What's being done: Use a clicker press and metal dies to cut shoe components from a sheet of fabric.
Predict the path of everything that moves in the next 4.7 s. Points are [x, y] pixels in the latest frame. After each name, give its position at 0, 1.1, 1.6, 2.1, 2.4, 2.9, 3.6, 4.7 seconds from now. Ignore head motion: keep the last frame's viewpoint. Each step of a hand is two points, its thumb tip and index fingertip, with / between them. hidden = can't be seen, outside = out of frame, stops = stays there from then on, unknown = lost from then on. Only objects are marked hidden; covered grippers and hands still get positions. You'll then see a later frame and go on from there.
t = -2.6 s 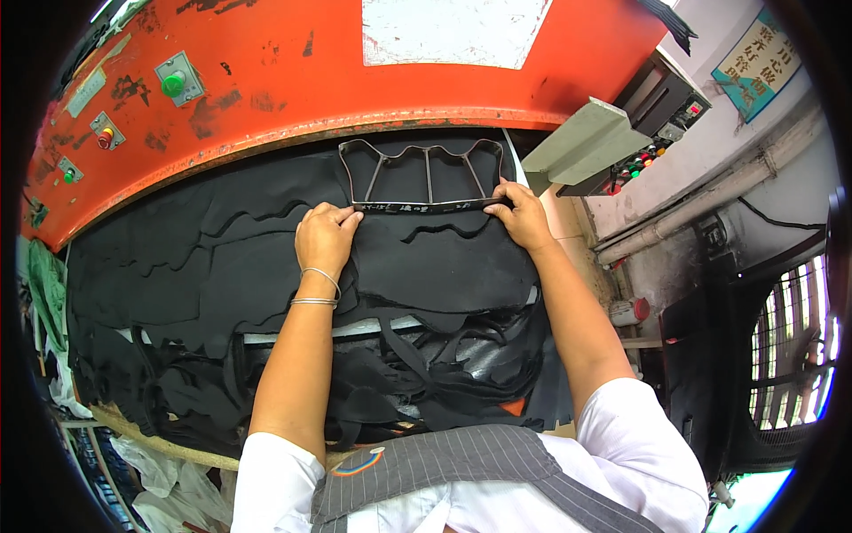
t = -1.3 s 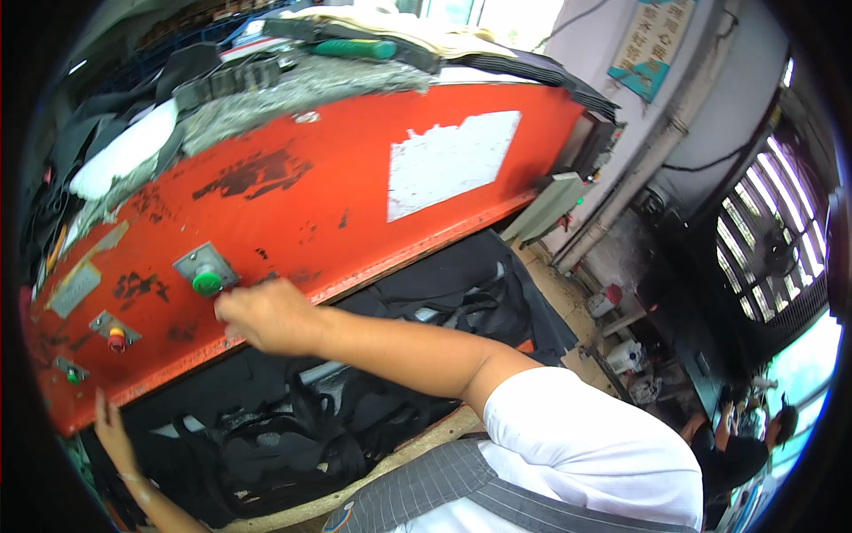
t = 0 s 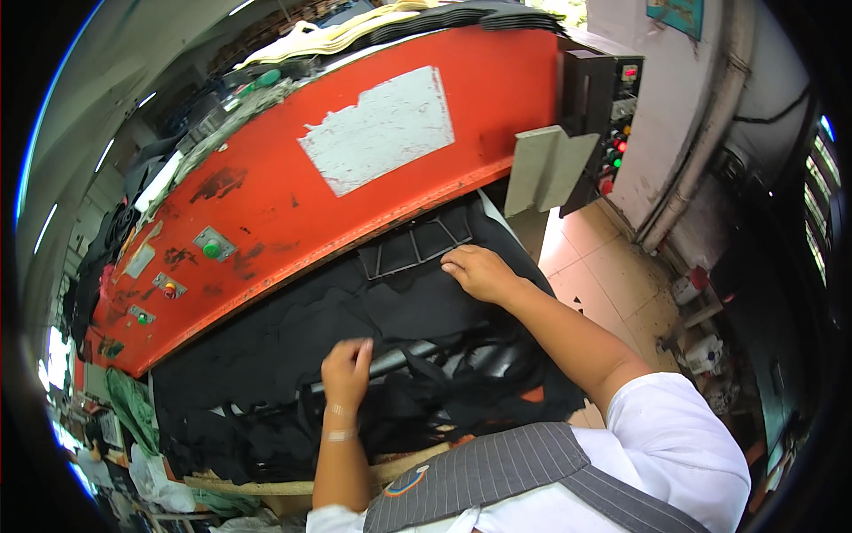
metal cutting die: [415, 247] [418, 267] [403, 276] [409, 260] [390, 200] [476, 396] [473, 382] [473, 382]
stack of black cut fabric pieces: hidden hidden hidden hidden hidden [401, 258] [450, 270] [286, 370]
left hand: [369, 343]/[367, 347] [395, 308]/[385, 305] [396, 310]/[387, 305] [384, 292]/[380, 286] [390, 260]/[382, 244] [418, 273]/[394, 262] [408, 281]/[392, 263] [270, 380]/[270, 349]
right hand: [446, 268]/[446, 264] [432, 297]/[441, 290] [411, 281]/[411, 227] [434, 311]/[440, 280] [437, 259]/[426, 255] [497, 439]/[498, 424] [459, 320]/[439, 276] [472, 309]/[465, 272]

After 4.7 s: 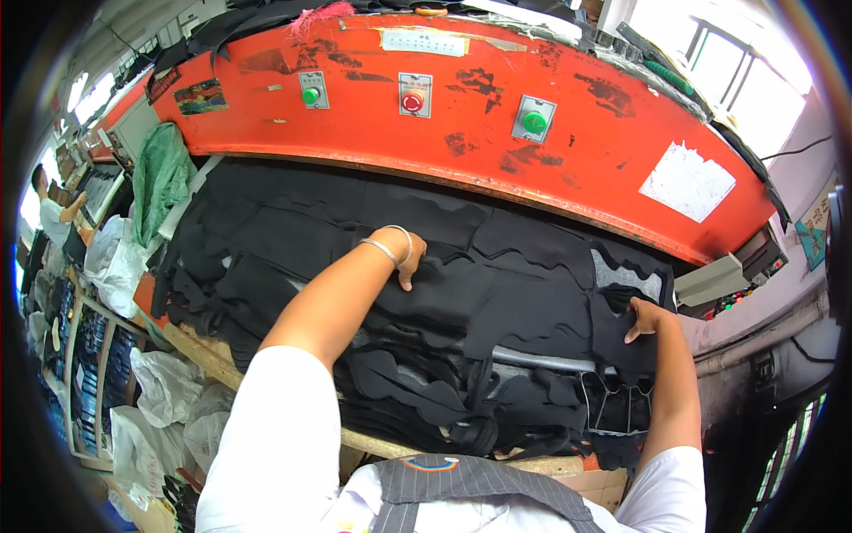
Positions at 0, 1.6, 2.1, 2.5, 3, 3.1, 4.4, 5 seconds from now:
stack of black cut fabric pieces: [423, 290] [412, 312] [349, 329] [372, 334] [355, 312] [350, 314] [347, 344] [355, 367]
left hand: [402, 290]/[414, 256] [436, 299]/[437, 286] [364, 350]/[370, 339] [396, 352]/[395, 350] [402, 335]/[401, 324] [397, 334]/[396, 325] [381, 355]/[378, 351] [372, 373]/[371, 373]
right hand: [628, 344]/[628, 314] [445, 229]/[452, 197] [435, 233]/[450, 204] [455, 224]/[467, 194] [366, 193]/[360, 190] [356, 190]/[348, 187] [390, 180]/[388, 179] [421, 184]/[433, 183]

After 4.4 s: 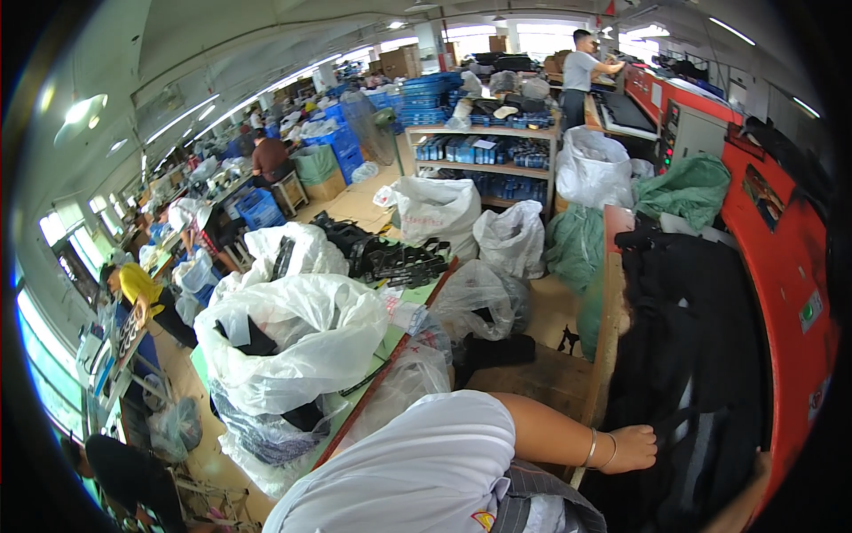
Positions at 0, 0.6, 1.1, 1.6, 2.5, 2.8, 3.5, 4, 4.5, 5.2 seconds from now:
stack of black cut fabric pieces: [644, 433] [635, 446] [689, 470] [669, 346] [294, 367] [289, 348] hidden hidden hidden hidden
large white plastic bag: [290, 340] [290, 340] [290, 340] [290, 340] [286, 354] [279, 312] hidden hidden hidden hidden
left hand: [635, 464]/[638, 461] [630, 461]/[631, 461] [681, 463]/[686, 464] [659, 366]/[670, 348] [288, 367]/[293, 368] [277, 341]/[280, 343] [323, 249]/[309, 243] [597, 294]/[603, 284] outside outside
right hand: [746, 416]/[746, 414] [753, 445]/[751, 454] [698, 475]/[706, 466] [705, 351]/[704, 323] [330, 320]/[324, 302] [333, 227]/[333, 239] [521, 310]/[525, 317] [710, 525]/[706, 531] unknown

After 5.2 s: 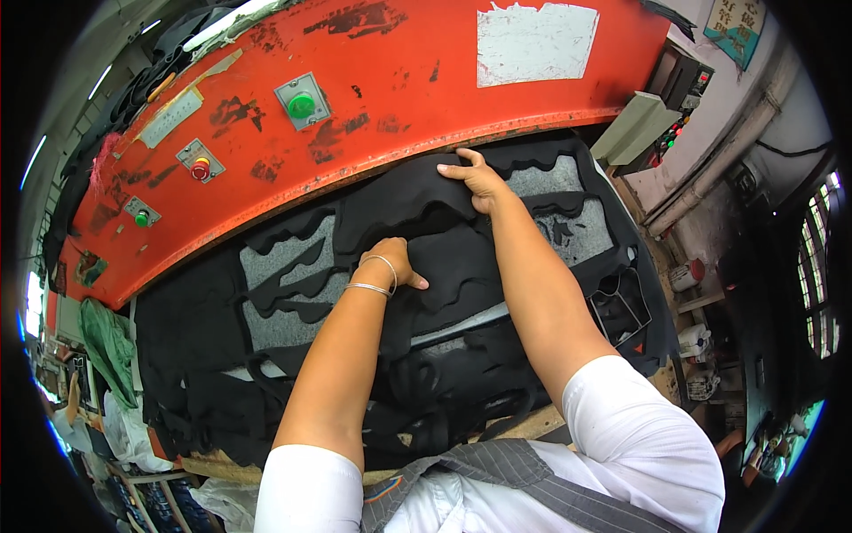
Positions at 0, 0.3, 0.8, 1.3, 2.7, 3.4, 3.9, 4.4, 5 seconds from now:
fanned stack of black cut fabric pieces: [446, 264] [424, 261] [439, 320] [341, 435] [206, 433] [238, 366] [191, 428] [203, 432] [213, 423]
left hand: [423, 292]/[398, 247] [422, 285]/[396, 253] [434, 330]/[437, 324] [312, 432]/[311, 426] [186, 422]/[174, 374] [217, 373]/[220, 352] [169, 435]/[157, 411] [178, 417]/[180, 410] [197, 419]/[193, 403]
right hand: [440, 167]/[458, 162] [426, 188]/[433, 176] [670, 169]/[657, 160] [326, 396]/[308, 375] [230, 296]/[255, 297] [232, 312]/[234, 302] [236, 246]/[253, 240] [223, 282]/[236, 259] [204, 398]/[184, 375]

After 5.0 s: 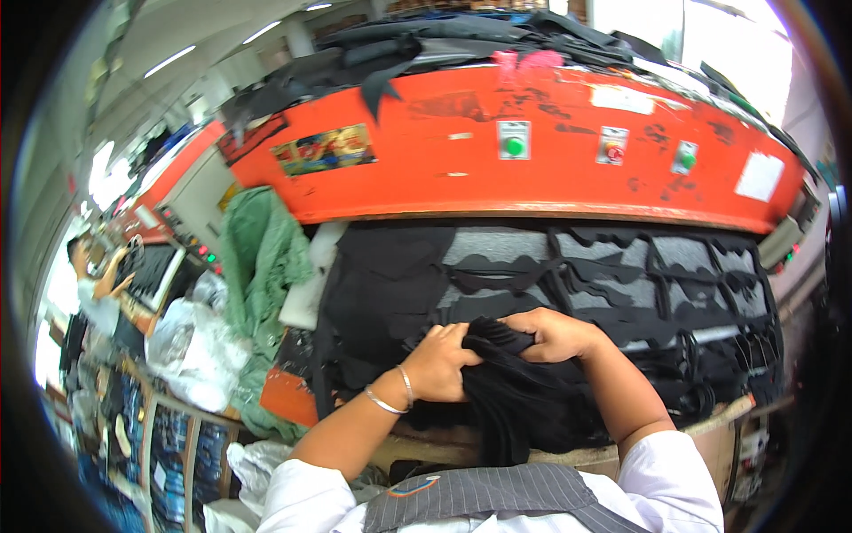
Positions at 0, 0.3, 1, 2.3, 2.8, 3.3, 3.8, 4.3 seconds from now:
fanned stack of black cut fabric pieces: [513, 386] [389, 359] [220, 360] [243, 366] [244, 371] [242, 386] [236, 418] [247, 419]
small stack of black cut fabric pieces: hidden [388, 252] [388, 252] [412, 245] [417, 246] [414, 246] [420, 242] [418, 240]
left hand: [469, 380]/[480, 359] [348, 353]/[359, 339] [198, 382]/[212, 369] [222, 386]/[235, 374] [223, 393]/[235, 380] [229, 410]/[234, 393] [221, 440]/[231, 422] [226, 441]/[240, 434]
right hand: [521, 354]/[493, 322] [481, 339]/[492, 329] [429, 350]/[444, 342] [443, 233]/[474, 229] [444, 226]/[462, 228] [443, 231]/[461, 229] [453, 225]/[471, 222] [440, 228]/[451, 216]

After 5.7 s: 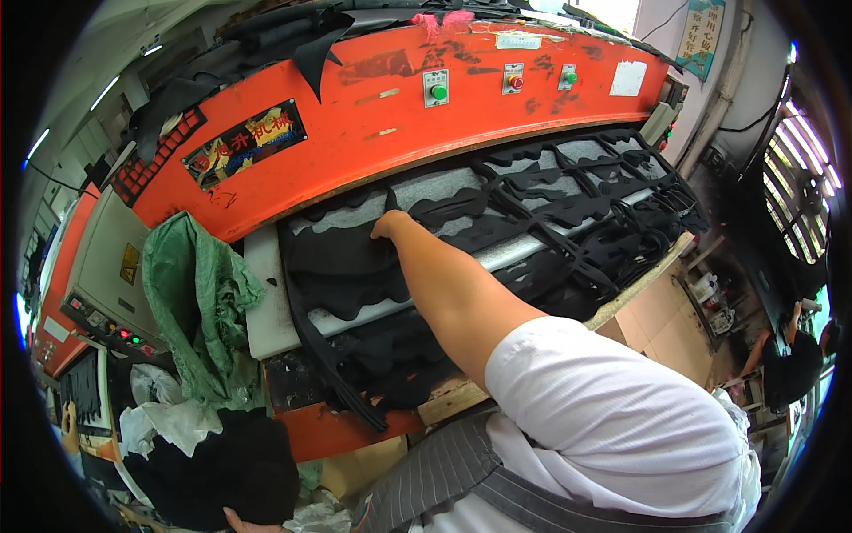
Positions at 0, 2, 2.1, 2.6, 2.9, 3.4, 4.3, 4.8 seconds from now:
fanned stack of black cut fabric pieces: [220, 473] [405, 164] [446, 166] [691, 378] [693, 422] [754, 398] [697, 507] [674, 531]
small stack of black cut fabric pieces: [339, 251] [695, 350] [708, 367] [786, 399] [731, 416] [762, 412] [701, 505] outside
left hand: [229, 517]/[231, 503] [410, 176]/[435, 176] [455, 168]/[479, 171] [701, 362]/[698, 370] [719, 397]/[713, 414] [757, 395]/[753, 407] [684, 516]/[685, 513] outside
right hand: [374, 236]/[385, 227] [707, 349]/[716, 336] [718, 362]/[728, 351] [788, 410]/[789, 413] [728, 443]/[726, 448] [755, 443]/[748, 461] [719, 527]/[718, 532] outside

